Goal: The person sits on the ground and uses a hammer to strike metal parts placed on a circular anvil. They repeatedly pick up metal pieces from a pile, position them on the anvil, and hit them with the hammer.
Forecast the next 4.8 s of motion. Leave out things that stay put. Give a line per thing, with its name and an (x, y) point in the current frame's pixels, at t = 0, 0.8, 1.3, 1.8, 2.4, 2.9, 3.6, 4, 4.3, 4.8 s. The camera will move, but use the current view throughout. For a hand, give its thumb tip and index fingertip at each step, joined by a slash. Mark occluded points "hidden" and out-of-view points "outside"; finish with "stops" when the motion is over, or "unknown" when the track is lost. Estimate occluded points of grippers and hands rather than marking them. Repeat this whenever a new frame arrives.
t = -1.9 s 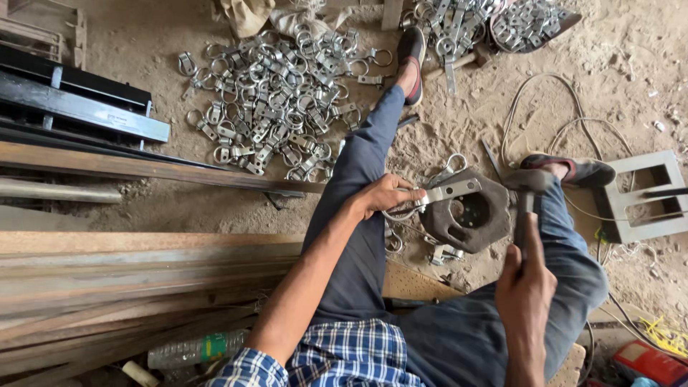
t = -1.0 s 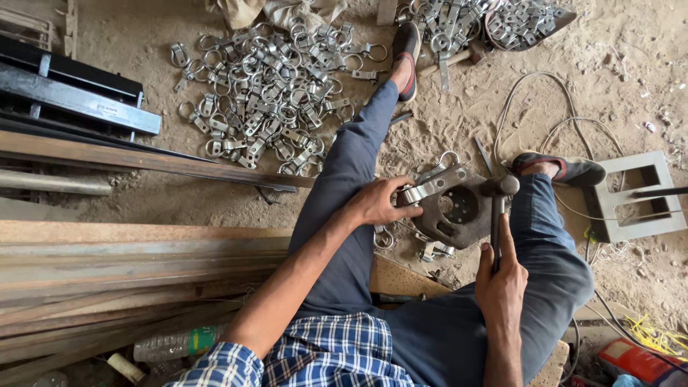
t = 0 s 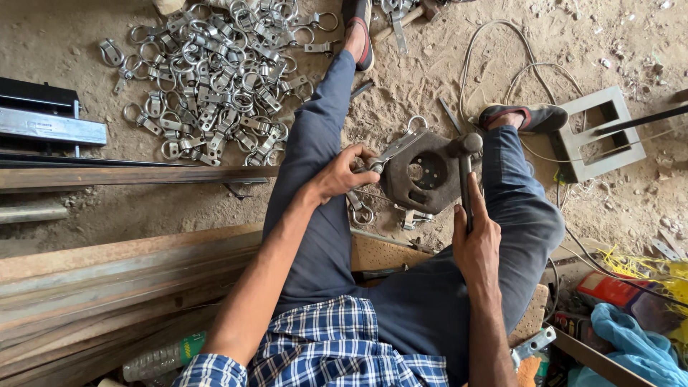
hammer with dark metal handle: (466, 176) (464, 178) (462, 176) (447, 178) (412, 176) (460, 171) (444, 160) (417, 169) (430, 171) (426, 173)
left hand: (376, 180)/(375, 164) (364, 168)/(374, 156) (362, 153)/(373, 154) (370, 167)/(371, 171) (371, 165)/(366, 173) (368, 168)/(365, 172) (374, 171)/(370, 175) stops
right hand: (459, 206)/(475, 172) (457, 205)/(473, 171) (455, 203)/(471, 171) (450, 207)/(458, 175) (416, 212)/(421, 174) (439, 204)/(462, 170) (442, 197)/(458, 160) (421, 203)/(426, 166) (431, 199)/(439, 166) (429, 204)/(439, 170)

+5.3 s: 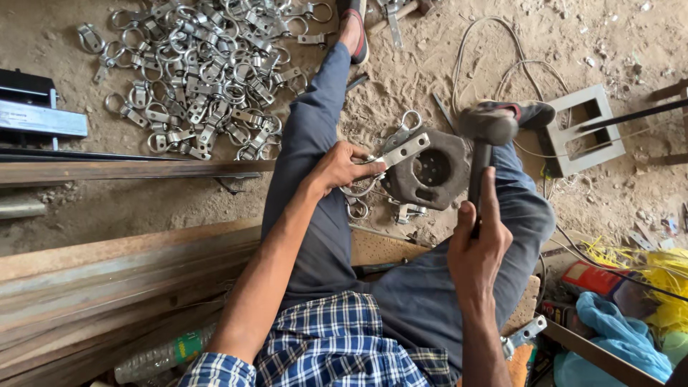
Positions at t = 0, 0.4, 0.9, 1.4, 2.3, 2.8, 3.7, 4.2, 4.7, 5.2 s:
hammer with dark metal handle: (480, 168) (435, 170) (507, 218) (482, 217) (491, 208) (480, 210) (469, 180) (436, 171) (497, 167) (457, 173)
silver metal ring clamp with flat strap: (385, 160) (378, 155) (373, 148) (371, 143) (367, 143) (358, 139) (376, 165) stops
left hand: (384, 169)/(375, 169) (379, 165)/(373, 157) (369, 161)/(371, 153) (372, 152)/(372, 148) (353, 141)/(368, 160) (343, 132)/(363, 147) (375, 174)/(368, 170) (372, 174)/(363, 171) (378, 170)/(370, 168) (372, 161)/(371, 175)
right hand: (465, 203)/(488, 172) (437, 204)/(448, 171) (504, 225)/(518, 205) (486, 231)/(493, 208) (492, 226)/(502, 200) (484, 226)/(491, 201) (466, 214)/(482, 179) (435, 207)/(448, 173) (475, 207)/(498, 173) (451, 207)/(463, 176)

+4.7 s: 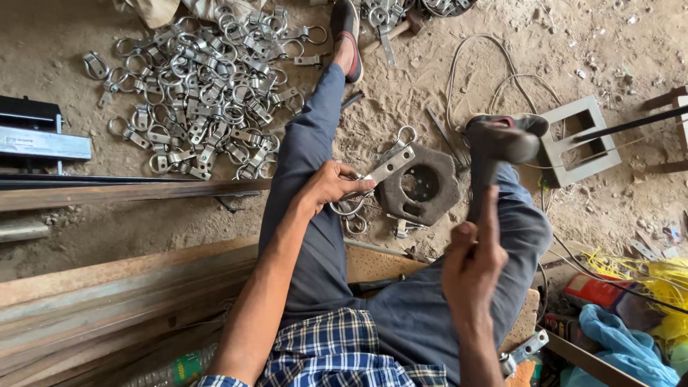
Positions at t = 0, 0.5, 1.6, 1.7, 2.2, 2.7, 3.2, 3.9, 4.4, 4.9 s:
hammer with dark metal handle: (484, 183) (448, 189) (450, 189) (451, 189) (450, 189) (443, 187) (413, 198) (413, 187) (410, 191) (425, 179)
right hand: (465, 222)/(485, 188) (443, 223)/(454, 192) (445, 220)/(459, 190) (445, 220)/(459, 190) (444, 219)/(458, 190) (438, 223)/(451, 193) (413, 230)/(421, 197) (420, 221)/(427, 186) (413, 219)/(414, 191) (428, 213)/(435, 179)

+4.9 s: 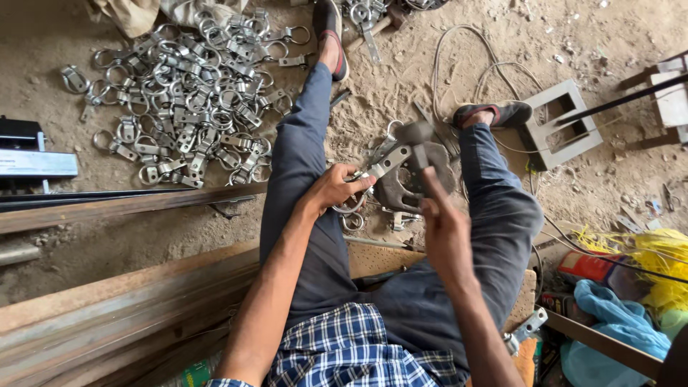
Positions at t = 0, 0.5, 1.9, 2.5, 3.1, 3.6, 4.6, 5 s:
hammer with dark metal handle: (421, 167) (430, 164) (462, 182) (451, 176) (451, 179) (438, 182) (428, 180) (521, 208)
silver metal ring clamp with flat strap: (372, 174) (367, 176) (354, 175) (346, 161) (350, 161) (370, 177) (349, 176) (342, 143)
left hand: (375, 180)/(370, 175) (368, 184)/(360, 192) (356, 157)/(368, 169) (338, 154)/(350, 164) (357, 165)/(358, 170) (374, 176)/(363, 191) (367, 169)/(363, 175) (351, 150)/(347, 160)
right hand: (426, 200)/(432, 166) (432, 201)/(434, 168) (465, 215)/(470, 185) (454, 208)/(461, 179) (453, 209)/(461, 181) (441, 214)/(449, 184) (429, 216)/(438, 182) (514, 224)/(528, 214)

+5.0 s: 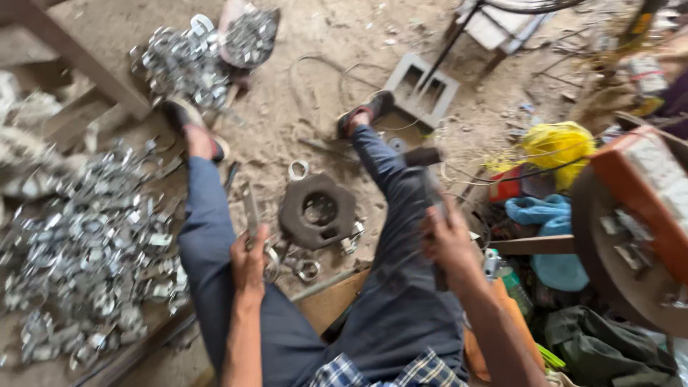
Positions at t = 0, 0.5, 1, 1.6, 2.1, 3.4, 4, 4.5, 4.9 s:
hammer with dark metal handle: (432, 196) (408, 226) (393, 229) (403, 234) (392, 233) (395, 230) (386, 233) (374, 235) (371, 234)
silver metal ring clamp with flat strap: (253, 226) (255, 236) (261, 229) (341, 217) (328, 222) (324, 221) (320, 221) (318, 220) (308, 218)
left hand: (264, 227)/(267, 237) (274, 228)/(274, 229) (280, 230)/(262, 218) (341, 229)/(332, 210) (336, 232)/(316, 199) (345, 251)/(318, 215) (340, 253)/(321, 220) (341, 252)/(319, 218) (315, 327)/(317, 329)
right hand: (433, 214)/(442, 196) (416, 239)/(411, 218) (403, 250)/(396, 227) (413, 249)/(404, 229) (398, 250)/(394, 227) (395, 253)/(402, 221) (385, 265)/(392, 227) (379, 266)/(376, 229) (376, 267)/(374, 229)

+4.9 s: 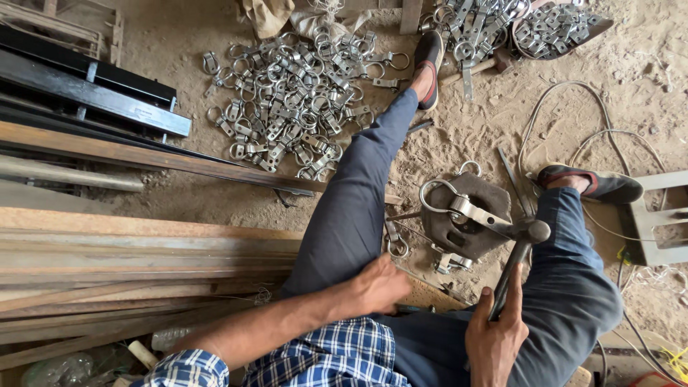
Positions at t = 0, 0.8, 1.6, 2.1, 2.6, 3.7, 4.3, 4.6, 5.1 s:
hammer with dark metal handle: (514, 263) (527, 261) (551, 270) (557, 275) (597, 213) (588, 230) (588, 232) (593, 232) (609, 242)
dark steel punch: (413, 310) (434, 247) (508, 201) (506, 197) (507, 213) (513, 234) (518, 242) (524, 243) (533, 255)
left hand: (393, 275)/(392, 278) (434, 275)/(438, 260) (516, 219)/(516, 207) (509, 215)/(512, 201) (505, 229)/(516, 209) (504, 241)/(505, 229) (504, 252)/(507, 236) (509, 256)/(523, 235) (521, 260)/(536, 246)
right hand: (489, 290)/(522, 262) (502, 285)/(536, 263) (525, 287)/(559, 272) (532, 287)/(552, 273) (539, 211)/(577, 210) (554, 233)/(572, 227) (556, 238)/(573, 230) (565, 239)/(577, 230) (565, 249)/(585, 239)

